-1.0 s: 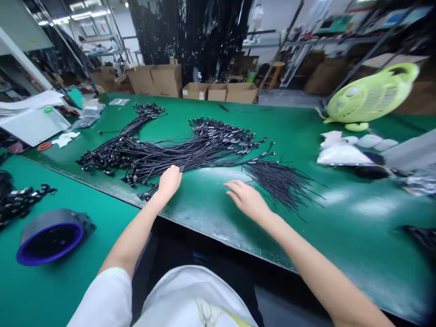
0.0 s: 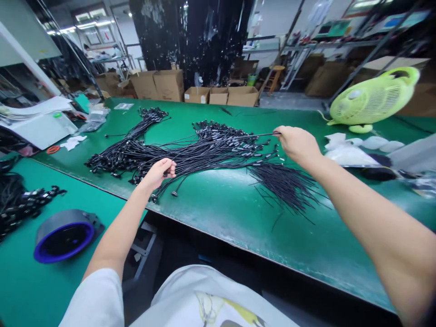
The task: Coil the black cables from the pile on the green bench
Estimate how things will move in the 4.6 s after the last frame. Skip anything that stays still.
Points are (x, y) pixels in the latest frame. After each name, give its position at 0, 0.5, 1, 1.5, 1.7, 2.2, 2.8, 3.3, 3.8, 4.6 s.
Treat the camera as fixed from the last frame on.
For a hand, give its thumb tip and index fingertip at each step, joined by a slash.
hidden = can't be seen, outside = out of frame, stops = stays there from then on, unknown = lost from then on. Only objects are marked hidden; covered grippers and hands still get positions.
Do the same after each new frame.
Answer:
black cable: (262, 135) (231, 177) (207, 178) (210, 180) (233, 212) (227, 202) (233, 206) (235, 213) (237, 221) (251, 239)
left hand: (175, 161)/(175, 167) (187, 173)/(190, 175) (176, 178)/(184, 172) (196, 188)/(201, 189) (230, 216)/(231, 222) (215, 196)/(222, 202) (221, 202)/(228, 216) (235, 221)/(232, 233) (246, 239)/(247, 233) (250, 245)/(246, 258)
right hand: (275, 132)/(275, 132) (262, 193)/(268, 197) (268, 195)/(260, 196) (256, 229)/(258, 234) (235, 229)/(237, 234) (240, 206)/(233, 215) (253, 203)/(247, 212) (248, 206)/(239, 214) (230, 219)/(234, 213) (257, 209)/(237, 219)

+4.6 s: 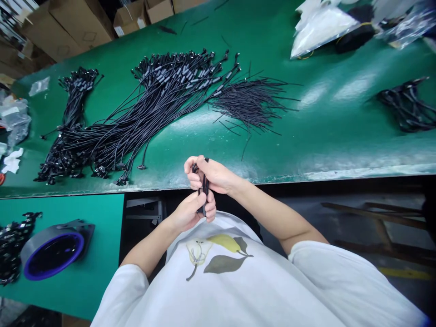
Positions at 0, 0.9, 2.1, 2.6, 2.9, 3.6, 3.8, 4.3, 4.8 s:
black cable: (204, 186) (226, 173) (203, 170) (203, 157) (204, 159) (213, 161) (188, 151) (183, 177) (193, 158)
black twist tie: hidden hidden hidden (213, 154) (199, 166) (192, 171) (189, 172) (183, 176) (194, 162)
right hand: (197, 155)/(189, 172) (219, 193)/(202, 186) (261, 96)/(259, 99) (216, 153)/(214, 156) (204, 172)/(203, 173) (205, 174)/(209, 178) (192, 160)/(192, 163) (192, 171)/(195, 177) (197, 162)/(198, 170)

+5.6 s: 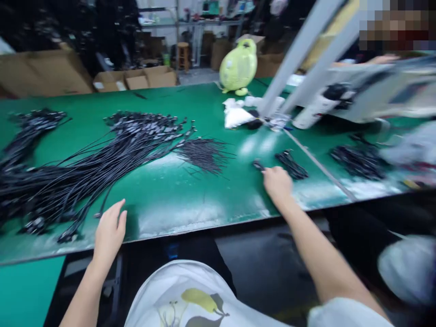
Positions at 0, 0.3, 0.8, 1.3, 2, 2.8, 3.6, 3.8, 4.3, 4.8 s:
black cable: (260, 166) hidden hidden hidden hidden hidden (285, 164) stops
black cable: hidden hidden (133, 172) (106, 177) (128, 193) (126, 197) (151, 209) (160, 207) (132, 207) (150, 219)
left hand: (128, 210)/(127, 199) (96, 204)/(95, 195) (106, 194)/(114, 188) (68, 211)/(81, 210) (88, 214)/(96, 214) (96, 209)/(105, 205) (135, 210)/(146, 221) (130, 210)/(136, 217) (91, 218)/(101, 208) (145, 232)/(154, 230)

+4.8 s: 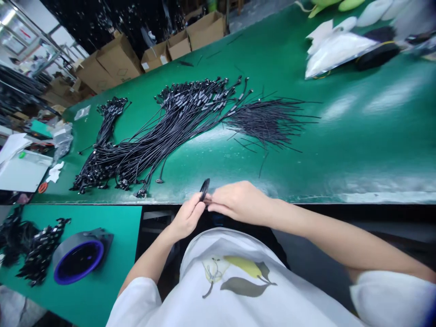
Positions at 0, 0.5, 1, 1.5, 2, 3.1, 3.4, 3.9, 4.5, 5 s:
black cable: (204, 189) (205, 182) (217, 196) (211, 189) (223, 221) (220, 178) (219, 180) (230, 189) (214, 179) (212, 187)
black twist tie: hidden hidden hidden hidden hidden (220, 186) (214, 187) (215, 186) (215, 184) (212, 188)
left hand: (201, 199)/(208, 199) (202, 194)/(207, 203) (220, 208)/(224, 209) (215, 198)/(213, 207) (224, 226)/(220, 232) (217, 182)/(223, 179) (214, 190)/(219, 184) (222, 201)/(224, 193) (208, 194)/(223, 198) (217, 199)/(214, 187)
right hand: (210, 211)/(219, 214) (213, 169)/(215, 183) (214, 172)/(207, 182) (220, 186)/(211, 177) (225, 224)/(232, 237) (224, 186)/(222, 187) (219, 194)/(218, 196) (222, 205)/(224, 203) (215, 182)/(221, 193) (215, 185)/(221, 195)

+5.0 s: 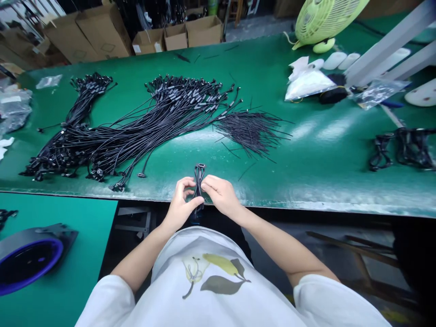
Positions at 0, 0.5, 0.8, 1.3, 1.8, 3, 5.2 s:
black cable: (198, 185) (192, 182) (215, 195) (221, 191) (232, 176) hidden hidden
left hand: (203, 197)/(200, 185) (195, 186)/(199, 187) (215, 191)/(220, 203) (211, 175)/(224, 197) (231, 178)/(228, 191) (134, 158)/(132, 150) (117, 151)/(119, 157)
right hand: (201, 183)/(206, 194) (205, 192)/(210, 198) (218, 165)/(212, 174) (237, 159)/(227, 165) (241, 168)/(229, 162) unknown

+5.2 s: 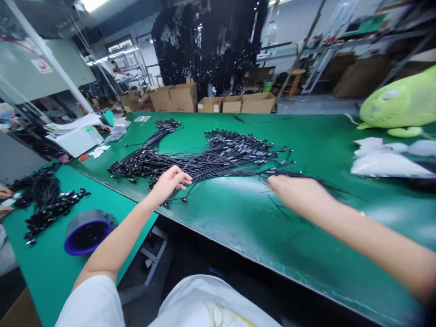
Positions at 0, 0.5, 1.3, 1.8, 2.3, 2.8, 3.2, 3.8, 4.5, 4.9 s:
black cable: (228, 175) (222, 188) (218, 185) (232, 193) (250, 223) (241, 232) (252, 252) (253, 285) (257, 247) (245, 214)
left hand: (189, 173)/(186, 178) (198, 182)/(208, 185) (199, 186)/(205, 180) (224, 200)/(230, 201) (242, 219)/(242, 235) (246, 243)/(238, 256) (250, 255)/(248, 272) (247, 284)/(244, 285) (255, 245)/(248, 256) (246, 220)/(243, 229)
right hand: (265, 184)/(271, 190) (286, 205)/(281, 206) (291, 228)/(281, 223) (267, 239)/(262, 243) (256, 214)/(252, 223) (258, 222)/(240, 224) (271, 221)/(252, 234) (257, 296)/(264, 304) (276, 228)/(273, 231) (319, 198)/(317, 198)

